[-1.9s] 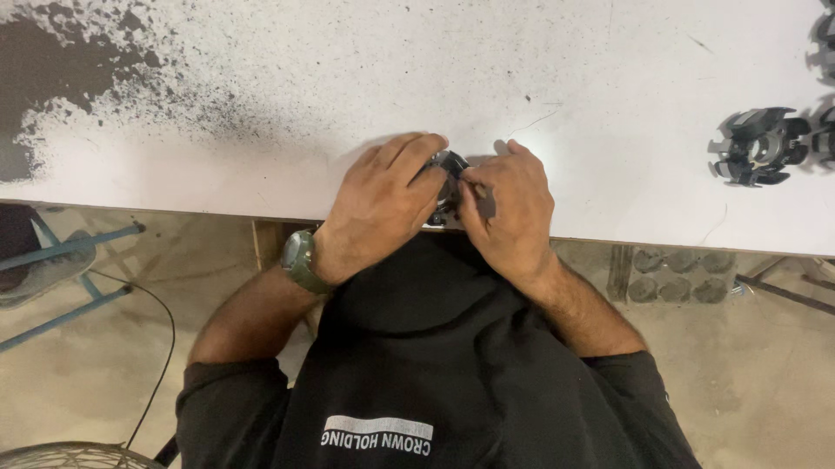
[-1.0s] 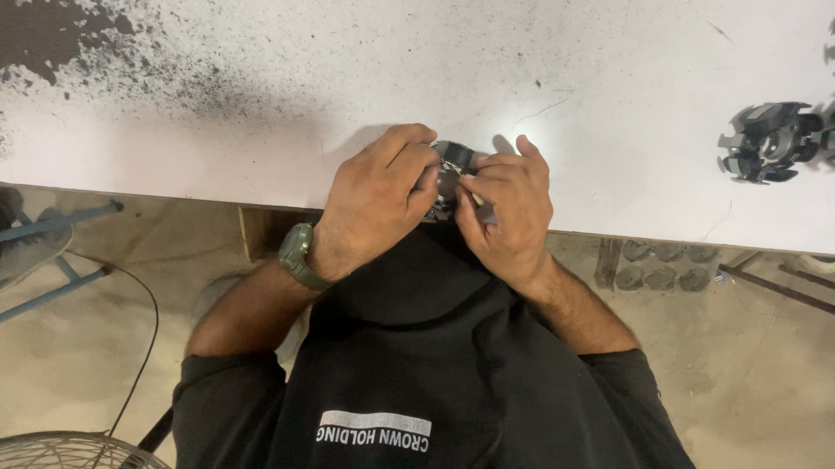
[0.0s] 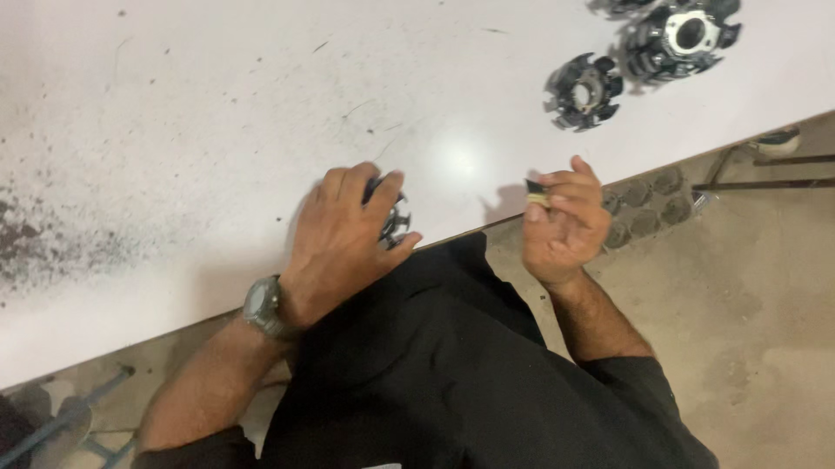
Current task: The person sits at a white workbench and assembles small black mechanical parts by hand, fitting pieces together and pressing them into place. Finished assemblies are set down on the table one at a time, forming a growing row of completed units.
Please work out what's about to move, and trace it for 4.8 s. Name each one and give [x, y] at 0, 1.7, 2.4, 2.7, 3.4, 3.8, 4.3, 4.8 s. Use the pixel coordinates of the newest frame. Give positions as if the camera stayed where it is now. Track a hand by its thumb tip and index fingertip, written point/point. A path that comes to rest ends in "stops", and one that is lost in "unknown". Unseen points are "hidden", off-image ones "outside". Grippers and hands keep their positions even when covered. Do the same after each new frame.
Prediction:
small blade with taped handle: [536, 193] [486, 135] [422, 196] [384, 202] [377, 210] [401, 219] [394, 257] [391, 261]
small black coil bobbin: hidden hidden [304, 201] [322, 206] [360, 236] [354, 232] [354, 236] [349, 237]
right hand: [534, 202]/[556, 198] [491, 142]/[491, 134] [431, 206]/[431, 199] [392, 236]/[383, 215] [368, 251]/[369, 222] [389, 247]/[388, 232] [384, 253]/[382, 249] [380, 256]/[378, 252]

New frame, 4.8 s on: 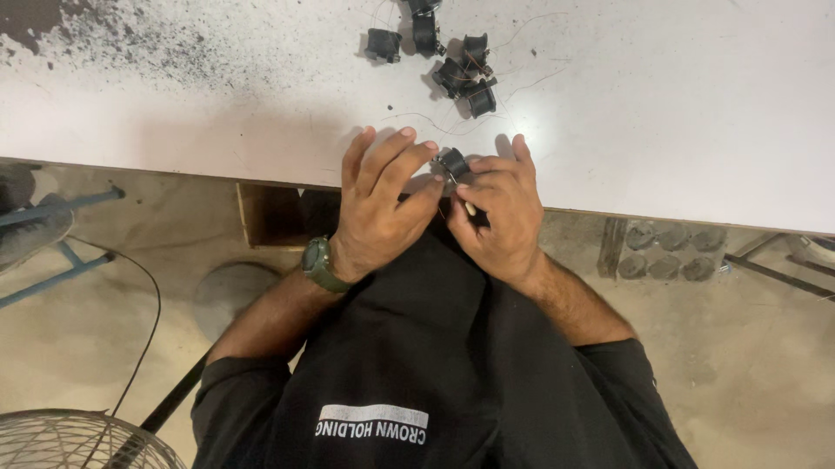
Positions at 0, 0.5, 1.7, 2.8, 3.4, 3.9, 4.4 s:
small blade with taped handle: [468, 206] [466, 203] [481, 147] [471, 215] [571, 148] [476, 145] [490, 183]
small black coil bobbin: [453, 164] [451, 164] [462, 163] [467, 170] [674, 74] stops
small black coil bobbin: [480, 99] [480, 99] [480, 99] [480, 99] [476, 101] [451, 167] [451, 165]
left hand: [436, 182]/[435, 181] [431, 181]/[430, 179] [424, 176]/[424, 173] [442, 187]/[434, 181] [483, 124]/[463, 84] [440, 190]/[457, 160] [433, 181]/[430, 182]
right hand: [456, 195]/[464, 191] [458, 203]/[465, 203] [447, 185]/[466, 155] [459, 202]/[468, 198] [560, 171]/[555, 156] [451, 185]/[464, 160] [469, 193]/[473, 183]

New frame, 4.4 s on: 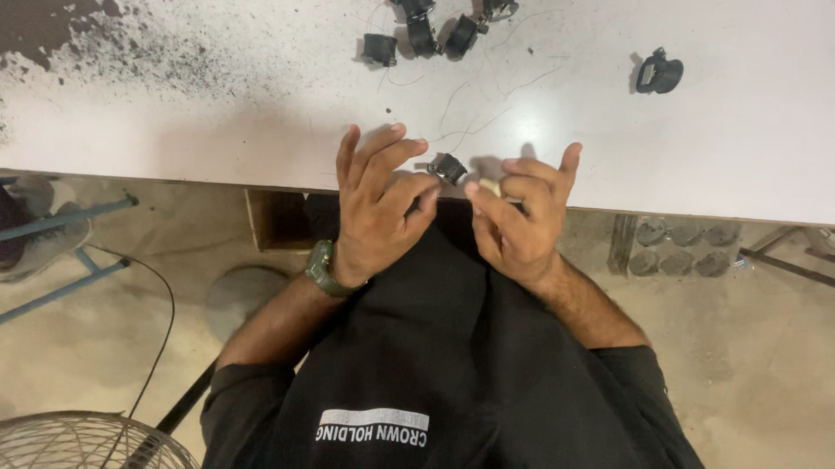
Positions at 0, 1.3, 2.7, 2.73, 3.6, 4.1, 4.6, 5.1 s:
small blade with taped handle: [488, 185] hidden [468, 152] [469, 152] [468, 150] [478, 199] [476, 212] [512, 155]
small black coil bobbin: [449, 168] [449, 172] [446, 172] [446, 173] [446, 171] [458, 171] [461, 176] [575, 82]
left hand: [431, 185]/[428, 185] [433, 182]/[432, 179] [433, 181]/[430, 175] [429, 181]/[426, 177] [424, 178]/[423, 172] [440, 181]/[434, 169] [446, 188]/[440, 175] [382, 73]/[389, 38]
right hand: [468, 195]/[471, 186] [457, 198]/[459, 203] [441, 194]/[455, 166] [440, 193]/[455, 166] [443, 190]/[456, 164] [471, 201]/[476, 198] [466, 200]/[471, 200] [513, 179]/[498, 164]

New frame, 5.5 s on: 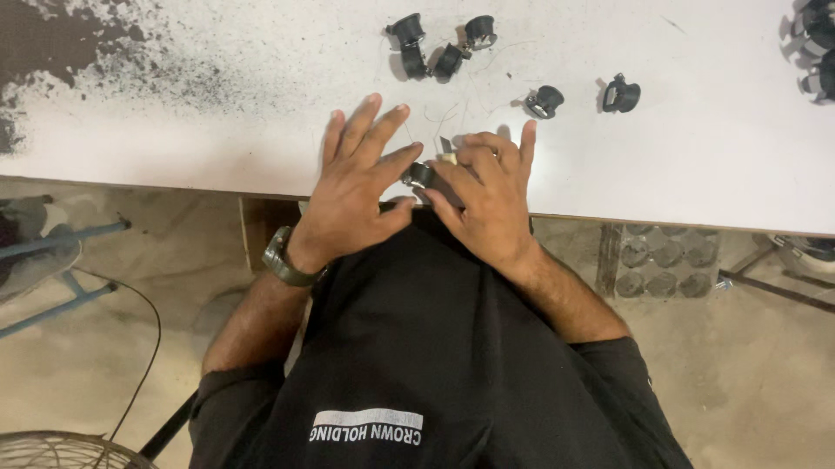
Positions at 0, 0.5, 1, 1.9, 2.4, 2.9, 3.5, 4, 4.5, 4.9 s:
small blade with taped handle: [447, 152] [467, 163] [464, 166] [456, 219] [453, 222] [452, 223] [461, 159] [452, 167] [448, 168] [454, 225]
small black coil bobbin: [417, 175] [439, 177] [440, 181] [435, 176] [434, 179] [434, 178] [436, 173] [425, 182] [424, 185] [434, 189]
left hand: [411, 199]/[418, 155] [394, 212]/[386, 208] [427, 192]/[427, 184] [419, 196]/[420, 192] [418, 190]/[414, 190] [420, 192]/[421, 186] [420, 191]/[414, 188] [409, 199]/[402, 201] [400, 186]/[395, 184] [414, 198]/[409, 196]
right hand: [429, 197]/[435, 165] [440, 199]/[458, 177] [437, 201]/[457, 175] [445, 206]/[447, 200] [443, 208]/[445, 205] [446, 203]/[444, 208] [440, 198]/[449, 164] [427, 203]/[438, 176] [427, 207]/[437, 178] [442, 215]/[446, 209]

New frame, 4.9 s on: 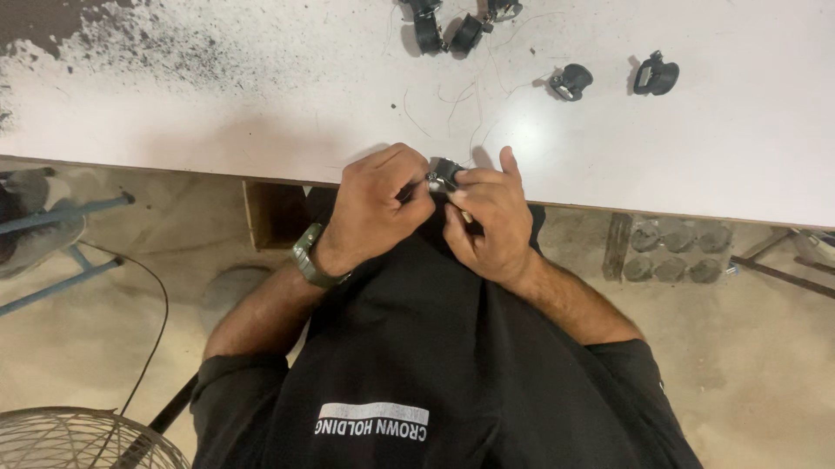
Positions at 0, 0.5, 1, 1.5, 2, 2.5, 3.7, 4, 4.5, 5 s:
small blade with taped handle: [463, 212] [466, 215] [515, 155] [524, 117] [485, 144] [490, 145] [473, 208] [474, 209] [471, 205] [489, 142]
small black coil bobbin: [444, 175] [452, 174] [552, 91] stops
small black coil bobbin: [466, 34] [466, 34] [488, 50] [479, 87] [457, 164] [466, 165] stops
small black coil bobbin: [504, 7] [504, 7] [504, 7] [497, 26] [468, 85] stops
left hand: [423, 183]/[417, 181] [437, 183]/[435, 176] [460, 59]/[467, 24] [472, 97]/[497, 67] [438, 173]/[443, 161] [447, 178]/[455, 161] [451, 181]/[447, 179] [442, 172]/[439, 171] [439, 175]/[437, 174] [445, 168]/[443, 163]
right hand: [451, 201]/[455, 196] [463, 196]/[463, 191] [511, 181]/[498, 167] [487, 156]/[503, 127] [458, 184]/[472, 156] [461, 185]/[477, 153] [459, 193]/[468, 190] [464, 194]/[468, 192] [466, 188]/[462, 188] [456, 180]/[471, 149]

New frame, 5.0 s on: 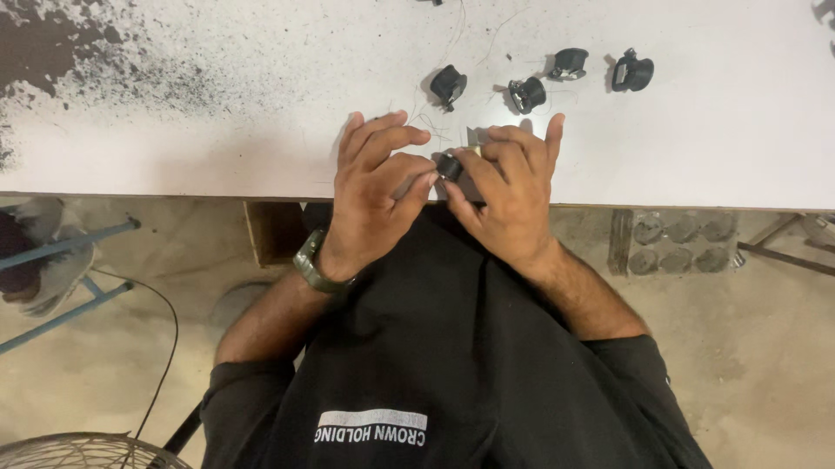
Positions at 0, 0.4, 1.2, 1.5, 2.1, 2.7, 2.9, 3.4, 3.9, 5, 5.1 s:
small blade with taped handle: [474, 146] [474, 154] [467, 161] [467, 159] [475, 156] [480, 154] [481, 196] [482, 213] [508, 143] [475, 197] [474, 197]
small black coil bobbin: [447, 165] [449, 177] [445, 181] [444, 180] [451, 178] [453, 178] [464, 177] [468, 177] [547, 117] [550, 125] [550, 125]
small black coil bobbin: [447, 86] [447, 86] [447, 86] [447, 86] [447, 86] [447, 86] [447, 86] [447, 86] [445, 134] [453, 157] [453, 157]
left hand: [432, 174]/[429, 169] [386, 168]/[382, 163] [422, 193]/[422, 188] [424, 185]/[424, 181] [434, 196]/[432, 185] [433, 185]/[423, 179] [445, 187]/[433, 180] [453, 190]/[444, 182] [438, 145]/[459, 111] [442, 176]/[441, 171] [443, 173]/[441, 171]
right hand: [445, 186]/[456, 154] [448, 195]/[460, 166] [440, 200]/[457, 173] [444, 199]/[458, 172] [450, 196]/[465, 168] [458, 196]/[471, 170] [477, 207]/[477, 199] [476, 202]/[478, 198] [487, 184]/[490, 158] [466, 184]/[470, 177] [464, 185]/[468, 178]

